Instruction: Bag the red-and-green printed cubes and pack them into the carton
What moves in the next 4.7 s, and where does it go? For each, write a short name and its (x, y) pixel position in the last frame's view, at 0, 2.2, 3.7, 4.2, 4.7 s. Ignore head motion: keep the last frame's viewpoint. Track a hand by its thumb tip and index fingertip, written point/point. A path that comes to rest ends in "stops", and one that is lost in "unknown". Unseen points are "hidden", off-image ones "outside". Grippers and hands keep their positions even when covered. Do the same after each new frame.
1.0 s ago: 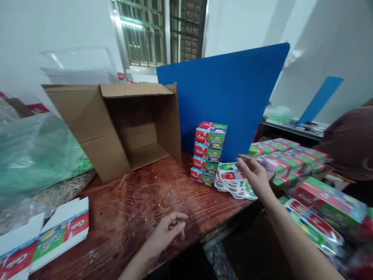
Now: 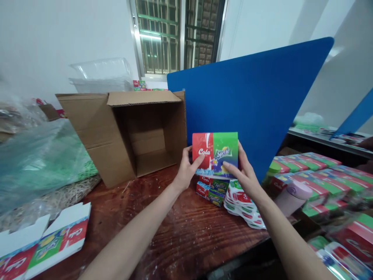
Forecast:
red-and-green Cola/Sprite box: (215, 152) (181, 217) (172, 229) stops
red-and-green Cola/Sprite box: (214, 173) (95, 238) stops
clear plastic bag: hidden hidden outside (100, 273) outside
left hand: (203, 156)/(195, 147) (66, 233)/(67, 223) outside outside outside
right hand: (223, 169)/(233, 145) (178, 212)/(171, 194) unknown

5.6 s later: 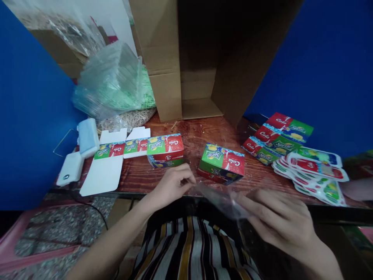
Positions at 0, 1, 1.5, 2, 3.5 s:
clear plastic bag: (221, 200) (174, 213) (178, 208) (188, 222) (245, 239)
left hand: (193, 183)/(195, 186) (181, 212)/(177, 218) (185, 206)/(181, 211) (187, 202)/(187, 206) (220, 208)/(211, 219)
right hand: (248, 210)/(231, 200) (189, 191)/(190, 167) (204, 174)/(203, 169) (193, 205)/(190, 199) (249, 202)/(244, 194)

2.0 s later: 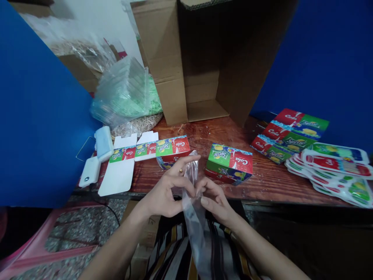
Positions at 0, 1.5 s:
clear plastic bag: (196, 218) (256, 237)
left hand: (195, 199)/(195, 202) (229, 206)/(220, 217)
right hand: (201, 201)/(198, 197) (258, 200)/(254, 192)

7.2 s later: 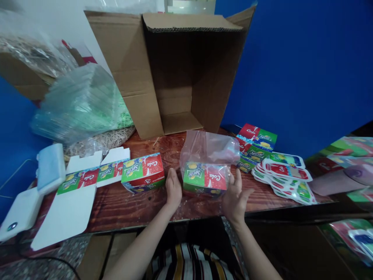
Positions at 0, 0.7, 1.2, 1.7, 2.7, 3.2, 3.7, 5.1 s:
left hand: (174, 170)/(181, 169) (196, 186)/(186, 167) (199, 186)/(189, 169) (199, 192)/(183, 165) (200, 192)/(183, 162) (200, 188)/(186, 165) stops
right hand: (251, 187)/(238, 168) (228, 193)/(222, 173) (221, 192)/(218, 172) (227, 190)/(229, 172) (224, 187)/(227, 170) (225, 179)/(223, 178) (223, 178)/(223, 183) (223, 163)/(218, 166)

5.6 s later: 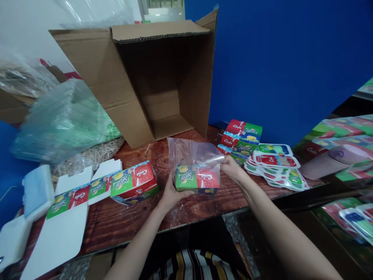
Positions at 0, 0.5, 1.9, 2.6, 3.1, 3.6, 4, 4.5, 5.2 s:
red-and-green Cola/Sprite box: (198, 180) (197, 180) (198, 184) (198, 184) (198, 186) (196, 183) (197, 182) (207, 220) (202, 205)
clear plastic bag: (196, 161) (196, 161) (201, 167) (204, 170) (201, 171) (200, 171) (200, 167) (213, 224) (210, 222)
left hand: (192, 192)/(179, 168) (192, 192)/(178, 166) (189, 194)/(184, 167) (192, 194)/(189, 178) (189, 195)/(184, 170) (186, 193)/(180, 165) (192, 183)/(187, 170) (182, 221)/(182, 203) (193, 239)/(189, 236)
right hand: (209, 164)/(210, 160) (211, 164)/(210, 166) (213, 176)/(208, 171) (210, 177)/(205, 176) (213, 199)/(218, 173) (205, 197)/(216, 171) (205, 188)/(206, 173) (241, 216)/(224, 211) (233, 224)/(232, 219)

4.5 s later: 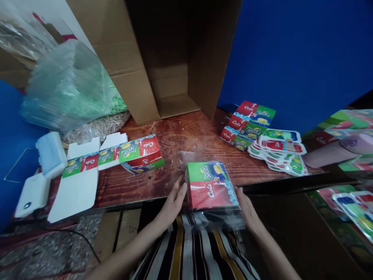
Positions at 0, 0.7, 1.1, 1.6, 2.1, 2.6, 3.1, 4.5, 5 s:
red-and-green Cola/Sprite box: (211, 186) (209, 172) stops
clear plastic bag: (212, 194) (210, 193) (209, 193) (215, 192) (221, 192) (223, 194) (217, 193) (214, 192) (213, 189)
left hand: (185, 189)/(185, 175) (194, 204)/(189, 202) (193, 204)/(189, 212) (199, 198)/(200, 203) (211, 208)/(205, 211) (201, 208)/(198, 212) (187, 195)/(198, 206) (207, 224)/(198, 223) (205, 215)/(200, 218)
right hand: (239, 190)/(224, 185) (231, 196)/(230, 192) (230, 204)/(230, 202) (231, 207)/(228, 204) (228, 206)/(229, 206) (206, 194)/(203, 193) (210, 209)/(209, 209) unknown

